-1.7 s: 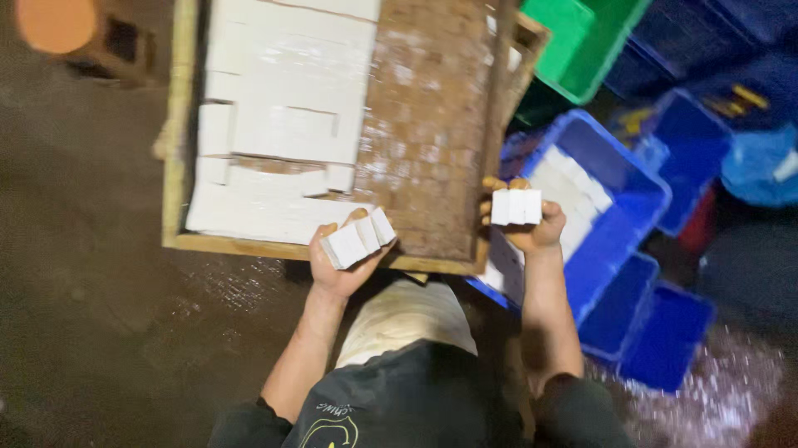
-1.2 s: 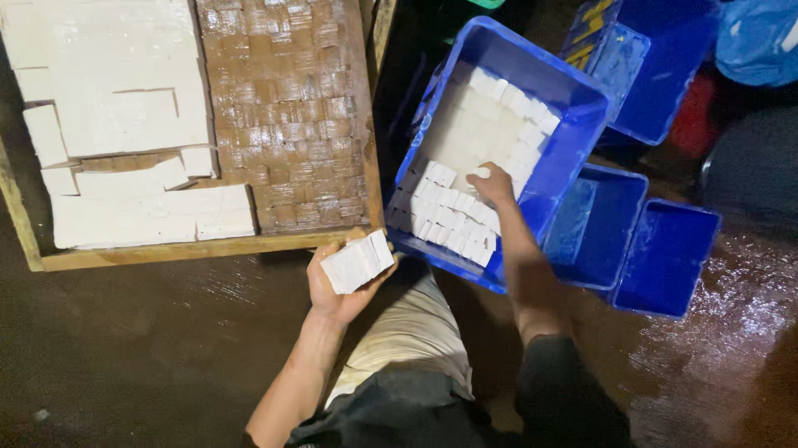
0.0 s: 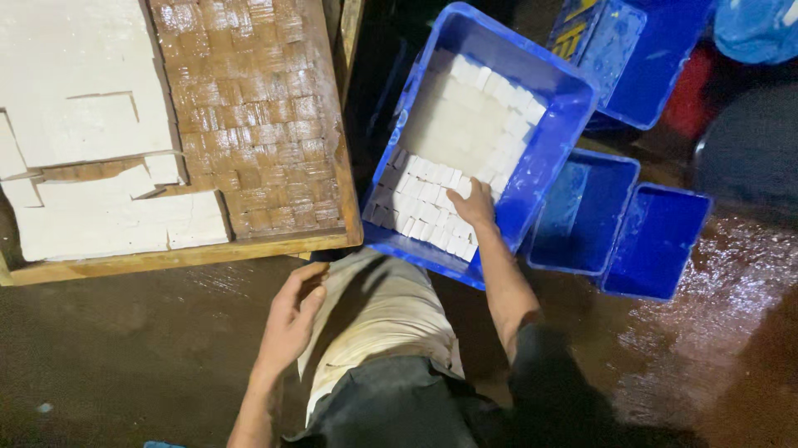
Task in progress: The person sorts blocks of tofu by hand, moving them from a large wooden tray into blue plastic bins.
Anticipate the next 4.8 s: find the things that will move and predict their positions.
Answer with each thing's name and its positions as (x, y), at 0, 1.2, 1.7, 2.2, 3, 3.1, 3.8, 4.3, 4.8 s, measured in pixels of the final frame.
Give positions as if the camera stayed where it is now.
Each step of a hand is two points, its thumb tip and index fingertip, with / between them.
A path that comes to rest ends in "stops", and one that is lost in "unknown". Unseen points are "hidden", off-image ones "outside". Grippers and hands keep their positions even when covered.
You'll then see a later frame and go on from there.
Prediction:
small stack of white tofu blocks: (199, 219) (238, 196) (500, 189) (487, 195) hidden hidden hidden hidden hidden
stack of white tofu blocks: hidden hidden hidden hidden hidden hidden hidden (172, 118) (141, 64)
left hand: (324, 288)/(323, 266) (222, 224)/(213, 198) (217, 239)/(214, 210) (196, 224)/(208, 210) (243, 234)/(242, 225) (243, 243)/(240, 224) (292, 251)/(313, 241) (161, 116)/(186, 101) (133, 54)/(139, 42)
right hand: (450, 190)/(476, 175) (266, 196)/(266, 178) (504, 189)/(508, 179) (490, 193)/(488, 182) (445, 164)/(442, 155) (385, 150)/(384, 143) outside outside outside

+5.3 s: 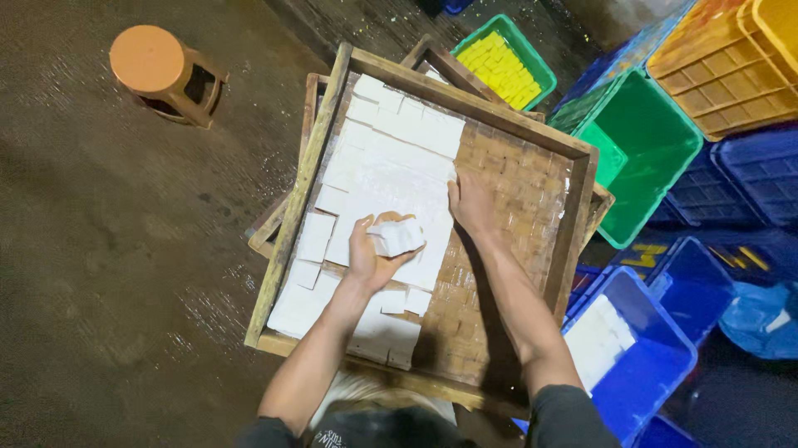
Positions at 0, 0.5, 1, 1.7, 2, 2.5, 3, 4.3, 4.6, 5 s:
stack of white tofu blocks: (397, 236) (379, 249) (412, 231) (391, 245) (365, 284) (353, 292) (351, 297) (474, 371) (483, 408) (500, 413)
stack of white tofu blocks: hidden hidden hidden hidden (448, 221) (439, 230) (432, 247) (593, 346) (528, 307) (513, 306)
left hand: (370, 213)/(397, 214) (353, 235)/(376, 232) (406, 218)/(412, 210) (369, 225)/(395, 226) (340, 261)/(364, 266) (328, 271)/(354, 270) (330, 281)/(354, 276) (457, 348)/(486, 351) (466, 381)/(491, 384) (486, 389)/(503, 393)
right hand: (451, 180)/(457, 170) (441, 197)/(444, 177) (478, 203)/(463, 194) (437, 213)/(441, 198) (447, 218)/(446, 203) (433, 235)/(436, 223) (423, 253)/(428, 232) (627, 356)/(604, 333) (537, 301)/(530, 297) (520, 302)/(526, 291)

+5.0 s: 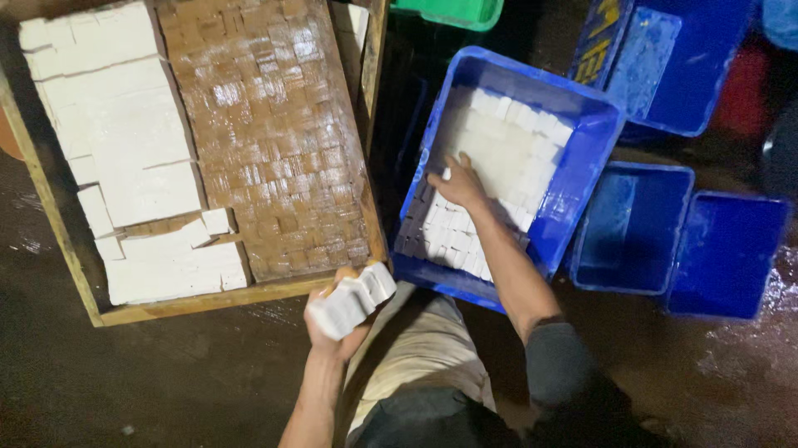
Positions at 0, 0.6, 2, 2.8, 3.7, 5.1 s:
stack of white tofu blocks: (353, 300) (496, 226) hidden hidden hidden hidden
small stack of white tofu blocks: hidden hidden hidden (261, 237) (234, 265) (527, 174)
left hand: (325, 283)/(348, 279) (477, 200)/(486, 206) (473, 203)/(478, 189) (192, 256)/(190, 246) (219, 257)/(235, 247) (388, 277)/(387, 255)
right hand: (430, 168)/(443, 152) (509, 213)/(489, 206) (487, 145)/(493, 138) (258, 235)/(251, 213) (266, 259)/(264, 239) (519, 171)/(526, 163)

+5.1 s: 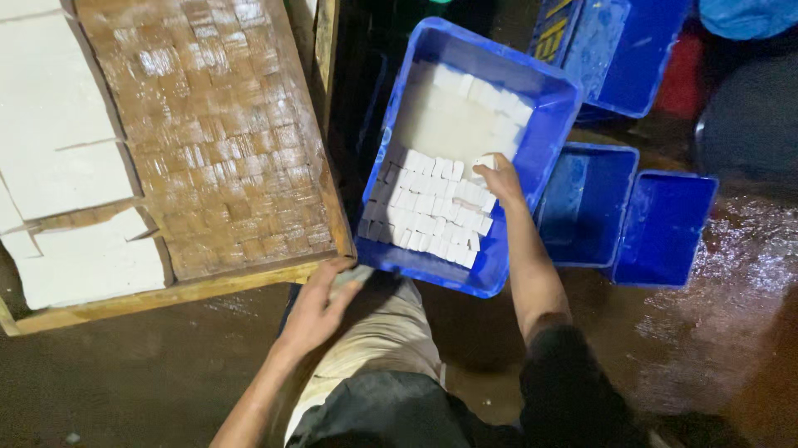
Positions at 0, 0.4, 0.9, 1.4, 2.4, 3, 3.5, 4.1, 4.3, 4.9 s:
small stack of white tofu blocks: (484, 167) (464, 169) hidden hidden hidden hidden hidden hidden hidden hidden
pair of white tofu blocks: hidden hidden hidden (89, 20) (44, 9) (259, 54) (490, 158) hidden hidden hidden
left hand: (352, 285)/(349, 262) (323, 287)/(320, 268) (251, 290)/(241, 275) (155, 288)/(122, 279) (148, 287)/(127, 281) (140, 286)/(124, 281) (67, 305)/(60, 297) (81, 316)/(66, 307) (113, 299)/(88, 293) (147, 288)/(123, 279)
right hand: (476, 165)/(482, 156) (459, 171)/(461, 157) (459, 143)/(462, 133) (195, 81)/(195, 67) (69, 18)/(90, 3) (318, 44)/(292, 31) (492, 163)/(501, 154) (495, 172)/(494, 168) (468, 79)/(462, 75) (80, 36)/(69, 15)

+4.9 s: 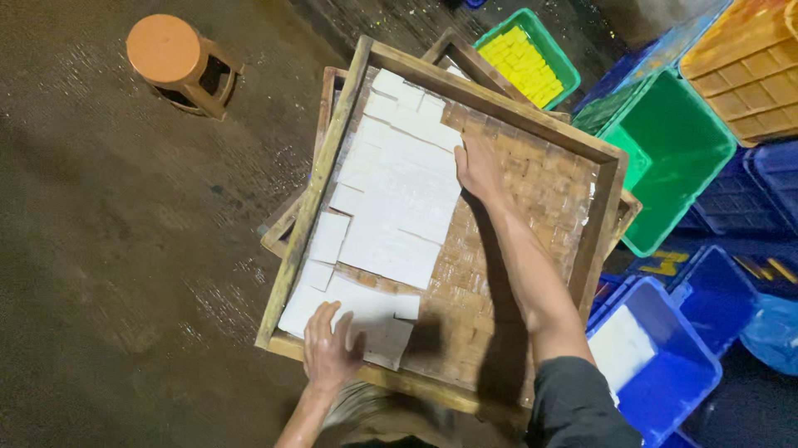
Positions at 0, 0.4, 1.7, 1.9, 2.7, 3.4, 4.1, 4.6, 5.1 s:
stack of white tofu blocks: hidden (455, 161) (422, 199) (399, 226) (372, 266) (395, 274) (333, 323) (332, 332) (377, 341)
stack of white tofu blocks: hidden hidden hidden hidden hidden hidden (425, 271) (409, 303) (482, 307)
left hand: (360, 334)/(347, 315) (362, 328)/(354, 312) (412, 174)/(428, 186) (379, 200)/(403, 207) (358, 257)/(373, 248) (373, 256)/(399, 253) (310, 305)/(346, 296) (305, 313)/(338, 302) (358, 315)/(388, 317)
right hand: (458, 149)/(464, 136) (455, 160)/(460, 143) (457, 183)/(454, 177) (439, 204)/(444, 185) (435, 233)/(443, 220) (432, 245)/(437, 225) (419, 277)/(427, 259) (406, 311)/(412, 285) (504, 301)/(476, 289)

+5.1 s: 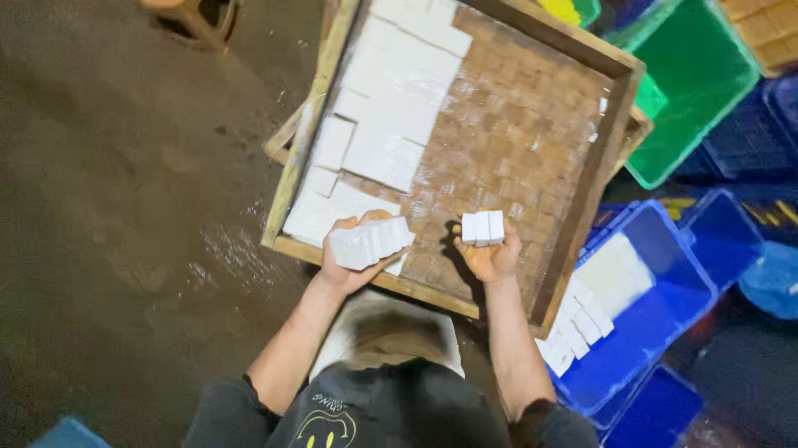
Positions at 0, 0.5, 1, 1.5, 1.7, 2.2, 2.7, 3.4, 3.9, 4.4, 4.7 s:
stack of white tofu blocks: (370, 241) (493, 291) (503, 338) (574, 318) (572, 297) (525, 247) hidden hidden hidden hidden hidden
stack of white tofu blocks: (483, 228) (600, 288) (555, 242) (568, 245) (568, 245) hidden hidden hidden hidden hidden hidden
white tofu block: hidden hidden hidden hidden hidden hidden hidden hidden hidden (356, 153) (346, 183)
left hand: (352, 215)/(382, 218) (484, 262)/(512, 271) (492, 310)/(508, 316) (570, 290)/(551, 286) (571, 307)/(562, 310) (491, 343)/(497, 331) (381, 216)/(385, 194) (401, 233)/(413, 229) (385, 228)/(392, 224) (361, 164)/(362, 132) (340, 182)/(348, 163)
right hand: (505, 222)/(477, 212) (615, 282)/(605, 271) (558, 233)/(565, 223) (595, 314)/(577, 296) (588, 281)/(567, 276) (520, 254)/(535, 239) (550, 234)/(547, 232) (432, 238)/(432, 230) (424, 237)/(425, 230) (367, 221)/(375, 202) (378, 228)/(383, 218)

